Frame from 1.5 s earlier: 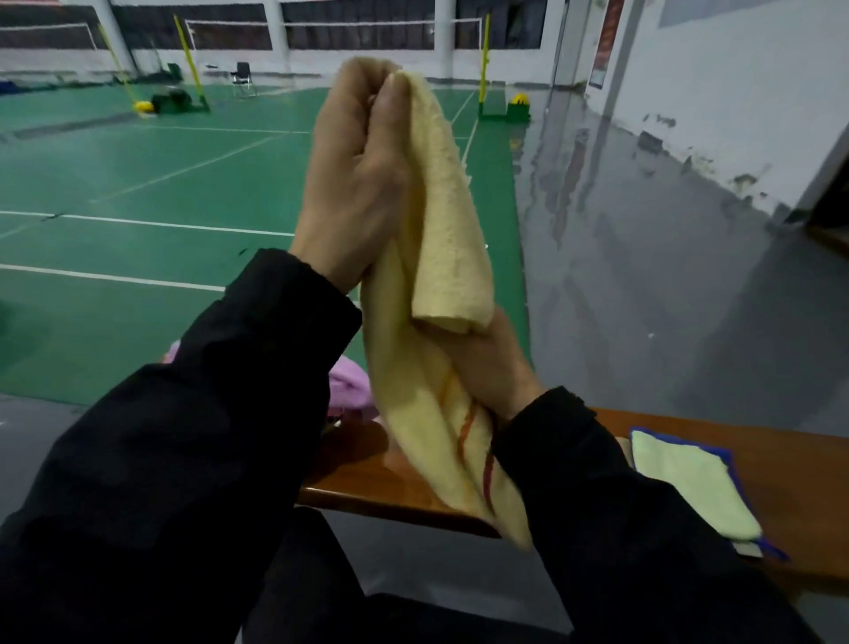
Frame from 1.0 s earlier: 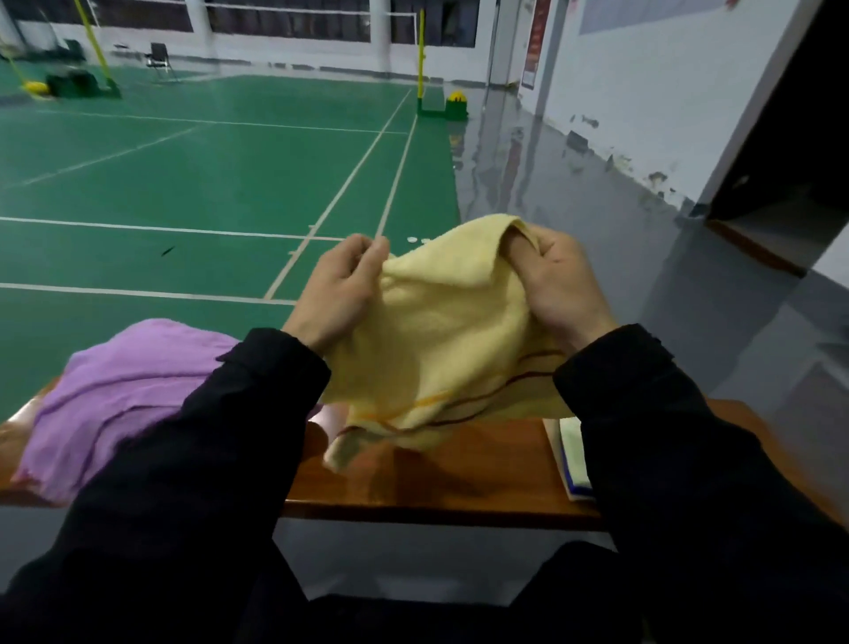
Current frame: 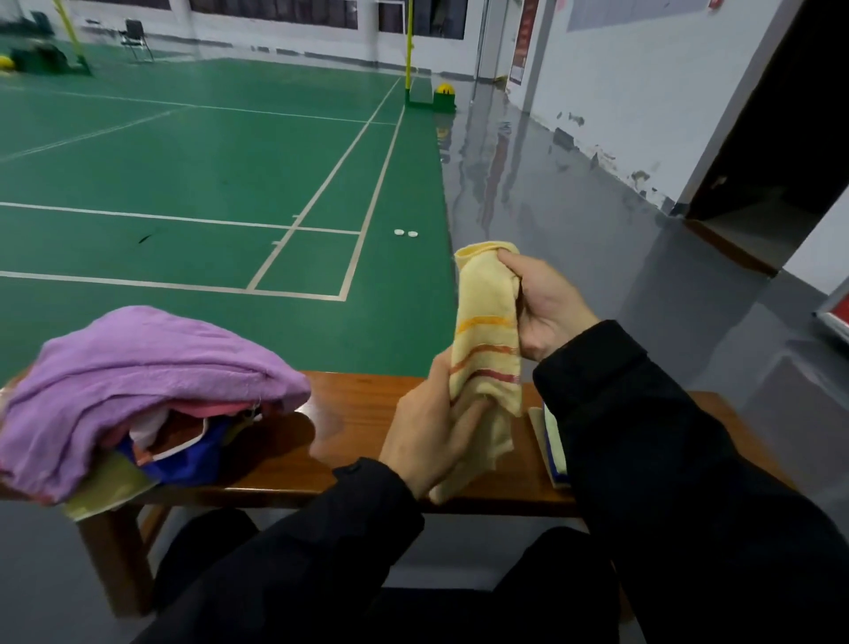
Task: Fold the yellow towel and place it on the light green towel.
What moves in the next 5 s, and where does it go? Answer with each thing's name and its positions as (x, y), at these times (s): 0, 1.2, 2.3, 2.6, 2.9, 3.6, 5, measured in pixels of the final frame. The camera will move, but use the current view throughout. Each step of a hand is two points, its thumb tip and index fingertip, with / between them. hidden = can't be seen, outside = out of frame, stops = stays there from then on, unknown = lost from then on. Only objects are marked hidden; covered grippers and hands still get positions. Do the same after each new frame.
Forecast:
yellow striped towel: (486, 359) (476, 408) (447, 383) (439, 387) (424, 383) (432, 367) (429, 456)
left hand: (489, 397)/(467, 354) (459, 383)/(484, 394) (370, 309)/(380, 306) (360, 280)/(364, 274) (353, 271)/(361, 273) (302, 247)/(305, 266) (326, 460)/(323, 465)
right hand: (491, 256)/(467, 265) (509, 238)/(467, 260) (576, 293)/(514, 311) (577, 286)/(566, 296) (543, 315)/(536, 300) (568, 268)/(569, 261) (527, 449)/(528, 448)

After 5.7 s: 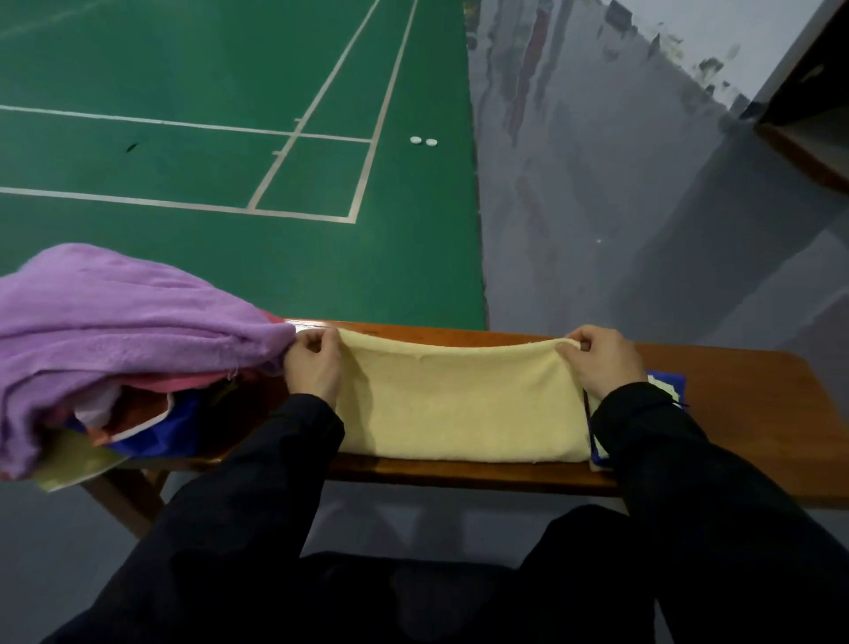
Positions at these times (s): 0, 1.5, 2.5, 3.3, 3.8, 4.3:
yellow striped towel: (460, 401) (427, 421) (424, 426) (498, 413) (477, 419) (473, 417)
left hand: (330, 332)/(338, 338) (388, 403)/(363, 360) (325, 417)/(292, 405) (554, 396)/(528, 366) (449, 436)/(429, 411) (456, 436)/(434, 412)
right hand: (563, 341)/(566, 345) (449, 422)/(464, 377) (488, 402)/(494, 366) (607, 415)/(598, 380) (515, 392)/(518, 391) (502, 400)/(512, 399)

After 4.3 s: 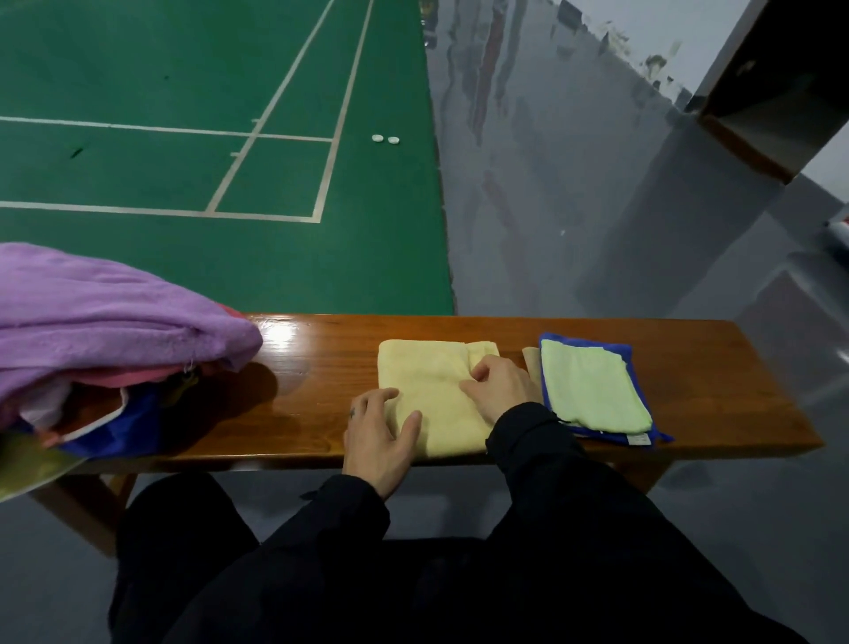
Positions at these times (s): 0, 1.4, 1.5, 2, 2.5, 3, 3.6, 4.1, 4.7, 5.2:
yellow striped towel: (435, 396) (445, 395) (445, 397) (454, 393) (447, 395) (445, 391) (467, 391) (565, 364) (575, 379) (592, 378)
left hand: (417, 413)/(398, 393) (438, 407)/(416, 383) (437, 408)/(415, 384) (436, 399)/(382, 357) (448, 413)/(410, 367) (440, 402)/(409, 366) (483, 367)/(452, 333) (598, 326)/(559, 275) (566, 396)/(561, 370) (436, 333)/(442, 344)
right hand: (463, 378)/(473, 377) (468, 365)/(491, 362) (473, 363)/(487, 364) (497, 346)/(505, 334) (467, 369)/(467, 336) (453, 379)/(470, 343) (483, 388)/(500, 366) (604, 360)/(595, 349) (592, 388)/(591, 366) (452, 334)/(451, 342)

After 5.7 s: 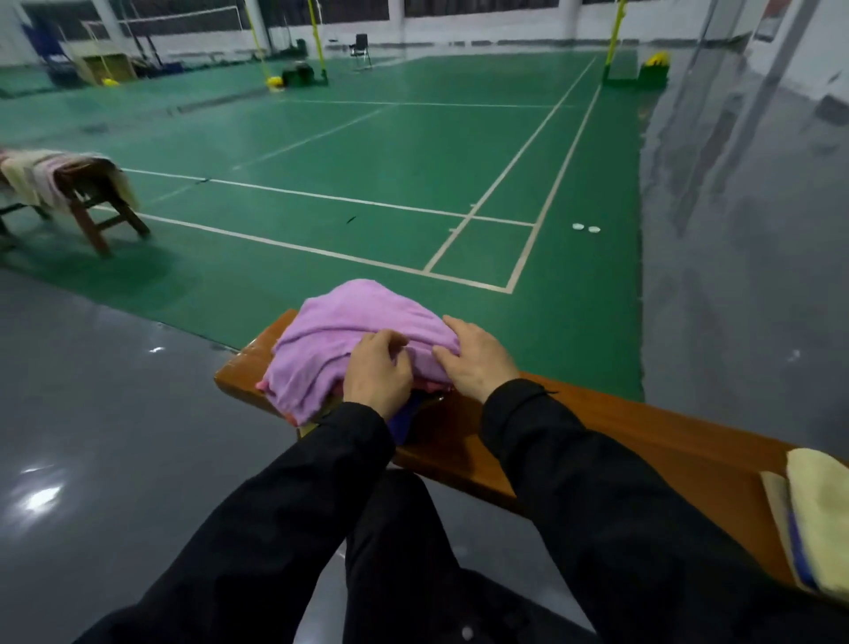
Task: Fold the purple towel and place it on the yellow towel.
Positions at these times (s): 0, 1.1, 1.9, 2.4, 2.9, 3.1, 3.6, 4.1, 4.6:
purple towel: (356, 339) (735, 464) (719, 431) (641, 483) (658, 471) (659, 480) (675, 438) (697, 406) (694, 405)
left hand: (400, 354)/(406, 349) (679, 290)/(754, 313) (683, 464)/(698, 457) (720, 362)/(710, 385) (697, 402)/(671, 428) (639, 382)/(650, 388) (585, 342)/(595, 328) (558, 291)/(564, 269) (556, 303)/(552, 276)

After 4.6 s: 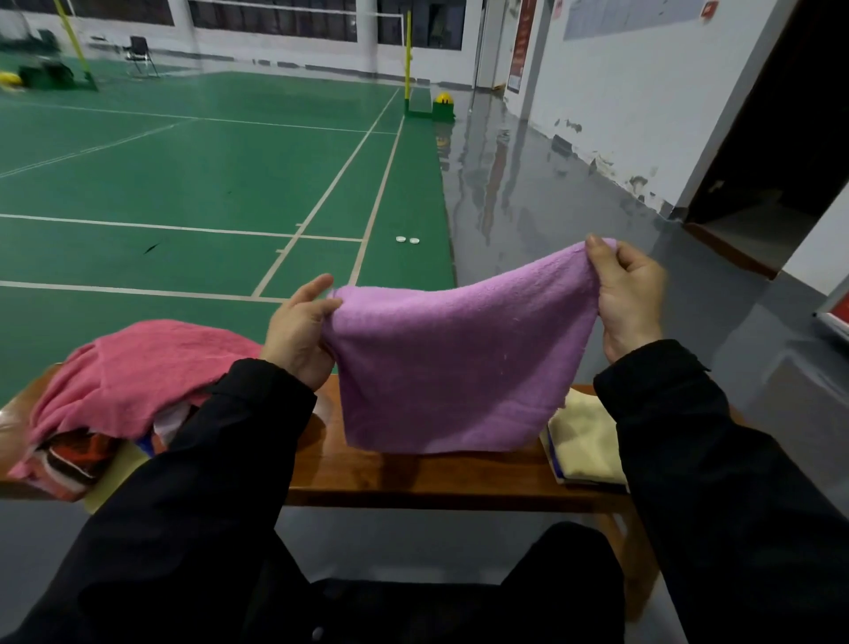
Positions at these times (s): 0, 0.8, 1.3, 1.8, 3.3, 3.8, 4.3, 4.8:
purple towel: (458, 365) (461, 371) (469, 373) (458, 271) (453, 387) (456, 391) (436, 433) (440, 431)
left hand: (342, 303)/(338, 279) (330, 295)/(335, 285) (329, 282)/(327, 280) (312, 175)/(310, 167) (318, 363)/(316, 347) (347, 264)/(341, 250) (400, 459)/(386, 421) (359, 494)/(354, 478)
right hand: (590, 237)/(582, 259) (596, 244)/(590, 257) (603, 260)/(601, 261) (606, 205)/(614, 191) (593, 366)/(585, 364) (560, 269)/(563, 267) (452, 459)/(456, 424) (472, 491)/(469, 476)

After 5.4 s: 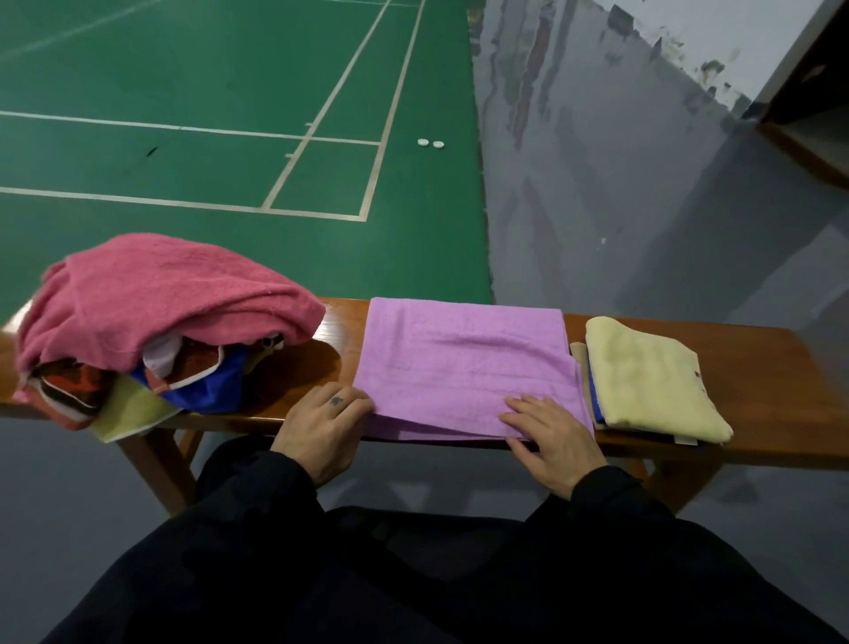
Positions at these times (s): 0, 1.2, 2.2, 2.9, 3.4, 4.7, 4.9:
purple towel: (468, 369) (444, 370) (446, 375) (449, 374) (449, 375) (459, 312) (463, 282)
left hand: (360, 414)/(367, 405) (412, 406)/(396, 384) (368, 373)/(342, 357) (371, 378)/(347, 352) (370, 371)/(344, 367) (329, 266)/(329, 258) (329, 215)/(337, 209)
right hand: (511, 437)/(504, 416) (539, 380)/(550, 367) (538, 372)/(556, 379) (559, 373)/(563, 373) (545, 367)/(570, 361) (594, 296)/(594, 294) (608, 238)/(605, 233)

